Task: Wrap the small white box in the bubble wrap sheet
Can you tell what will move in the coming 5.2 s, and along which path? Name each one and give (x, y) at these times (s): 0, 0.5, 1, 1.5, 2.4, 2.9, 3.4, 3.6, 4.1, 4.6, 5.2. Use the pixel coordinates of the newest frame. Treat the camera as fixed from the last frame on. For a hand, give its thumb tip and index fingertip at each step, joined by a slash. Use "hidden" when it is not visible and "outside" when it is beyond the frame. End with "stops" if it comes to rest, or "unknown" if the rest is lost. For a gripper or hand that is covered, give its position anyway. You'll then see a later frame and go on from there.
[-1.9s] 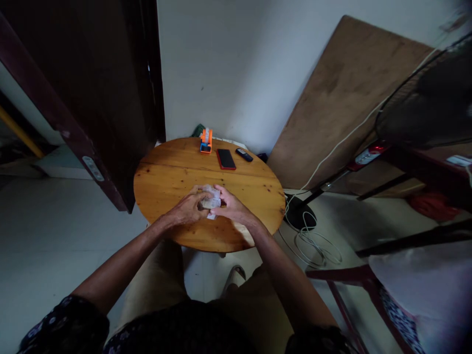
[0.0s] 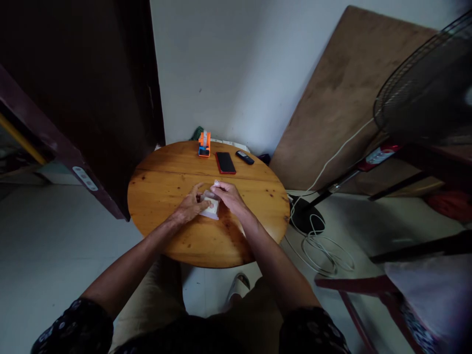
left hand: (210, 203)/(203, 183) (208, 196)/(204, 183) (208, 195)/(203, 181) (208, 193)/(204, 181) (204, 198)/(208, 188) (203, 198)/(207, 191) (205, 197)/(206, 191) (204, 197)/(207, 191) (203, 196)/(207, 191) (197, 193)/(200, 188) (200, 194)/(203, 189)
right hand: (211, 188)/(210, 191) (211, 186)/(209, 187) (213, 185)/(210, 187) (212, 190)/(209, 193) (213, 192)/(209, 194) (214, 199)/(207, 199) (213, 202)/(206, 203) (214, 198)/(209, 200) (219, 188)/(214, 191) (220, 186)/(218, 189) (216, 203)/(214, 197)

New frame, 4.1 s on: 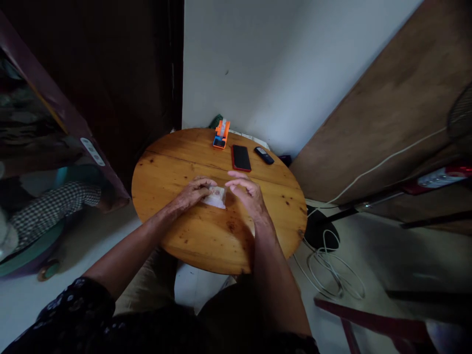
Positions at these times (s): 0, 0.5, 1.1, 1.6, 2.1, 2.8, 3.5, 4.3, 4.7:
left hand: (210, 191)/(215, 186) (204, 186)/(208, 181) (207, 188)/(211, 183) (210, 189)/(213, 183) (217, 193)/(213, 177) (219, 195)/(217, 175) (217, 194)/(216, 177) (213, 198)/(216, 175) (213, 198)/(217, 176)
right hand: (229, 186)/(223, 187) (231, 183)/(228, 186) (223, 201)/(222, 194) (215, 198)/(215, 194) (223, 185)/(222, 187) (225, 184)/(223, 185) (219, 189)/(216, 191) (217, 193)/(212, 193) (217, 194)/(212, 195)

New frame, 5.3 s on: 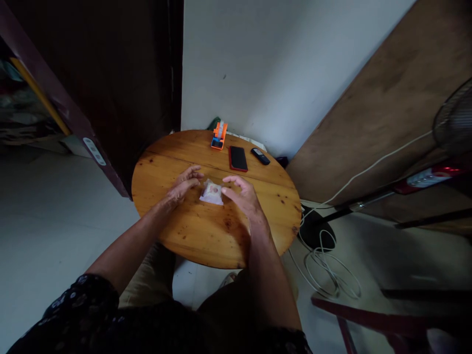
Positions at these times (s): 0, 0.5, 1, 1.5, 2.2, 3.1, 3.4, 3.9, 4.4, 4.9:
left hand: (198, 184)/(202, 168) (205, 191)/(210, 176) (208, 192)/(212, 177) (216, 196)/(216, 177) (215, 200)/(217, 175) (214, 201)/(217, 176) (213, 202)/(216, 176) (211, 204)/(220, 182) (210, 208)/(221, 189) (210, 207)/(220, 186)
right hand: (223, 189)/(223, 183) (214, 196)/(214, 192) (221, 185)/(219, 187) (228, 178)/(225, 180) (229, 181)/(233, 171) (225, 181)/(224, 178) (225, 181)/(224, 179) (227, 181)/(227, 178) (229, 180)/(229, 176) (230, 179)/(230, 177)

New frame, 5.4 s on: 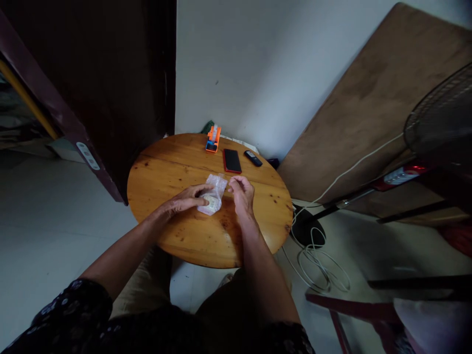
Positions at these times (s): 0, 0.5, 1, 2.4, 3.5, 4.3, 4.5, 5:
bubble wrap sheet: (212, 195) (210, 190) (210, 188) (214, 189) (219, 187) (214, 185) (211, 185) (206, 188)
left hand: (206, 204)/(214, 187) (206, 195)/(209, 179) (203, 190)/(206, 167) (211, 198)/(216, 177) (208, 189)/(204, 183) (192, 179)/(186, 183) (192, 179)/(188, 183) (193, 179)/(190, 182)
right hand: (230, 178)/(230, 181) (220, 192)/(220, 194) (221, 192)/(221, 197) (215, 187)/(220, 180) (236, 178)/(235, 186) (240, 178)/(240, 185) (237, 178)/(238, 186) (227, 180)/(226, 179)

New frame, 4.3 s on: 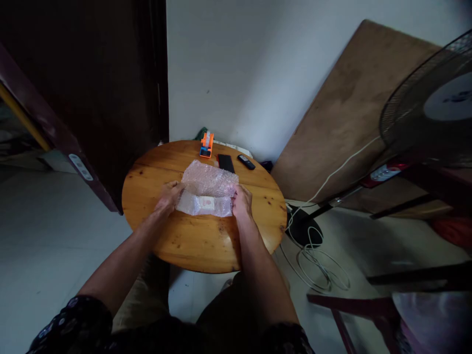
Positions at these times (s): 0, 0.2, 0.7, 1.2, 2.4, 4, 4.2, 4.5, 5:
bubble wrap sheet: (208, 190) (206, 190) (200, 193) (201, 192) (202, 199) (197, 192) (200, 199) stops
left hand: (186, 185)/(180, 190) (186, 185)/(182, 189) (187, 185)/(184, 188) (189, 185)/(186, 187) (203, 220)/(199, 187) unknown
right hand: (233, 182)/(233, 189) (230, 181)/(232, 190) (220, 185)/(219, 184) (219, 184)/(220, 196) (226, 193)/(226, 191) (169, 203)/(170, 199) (197, 191)/(198, 192) (217, 197)/(218, 189) (218, 193)/(216, 188)

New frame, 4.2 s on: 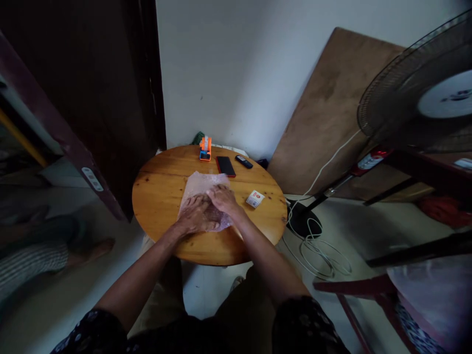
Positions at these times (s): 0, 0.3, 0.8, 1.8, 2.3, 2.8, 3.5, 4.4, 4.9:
small white box: (255, 199) (255, 199) (255, 199) (253, 199) (223, 189) (228, 190) (213, 199) stops
left hand: (216, 225)/(211, 200) (214, 224)/(211, 201) (214, 227)/(213, 209) (232, 220)/(225, 202) (232, 220)/(225, 200) (212, 202)/(216, 191) (204, 218)/(201, 194) (203, 219)/(203, 194) (203, 219)/(205, 197)
right hand: (202, 193)/(203, 194) (221, 196)/(221, 189) (222, 193)/(219, 188) (248, 200)/(256, 187) (225, 186)/(225, 188) (227, 185)/(228, 187) (212, 209)/(213, 193) (211, 207)/(212, 191) (214, 205)/(216, 196)

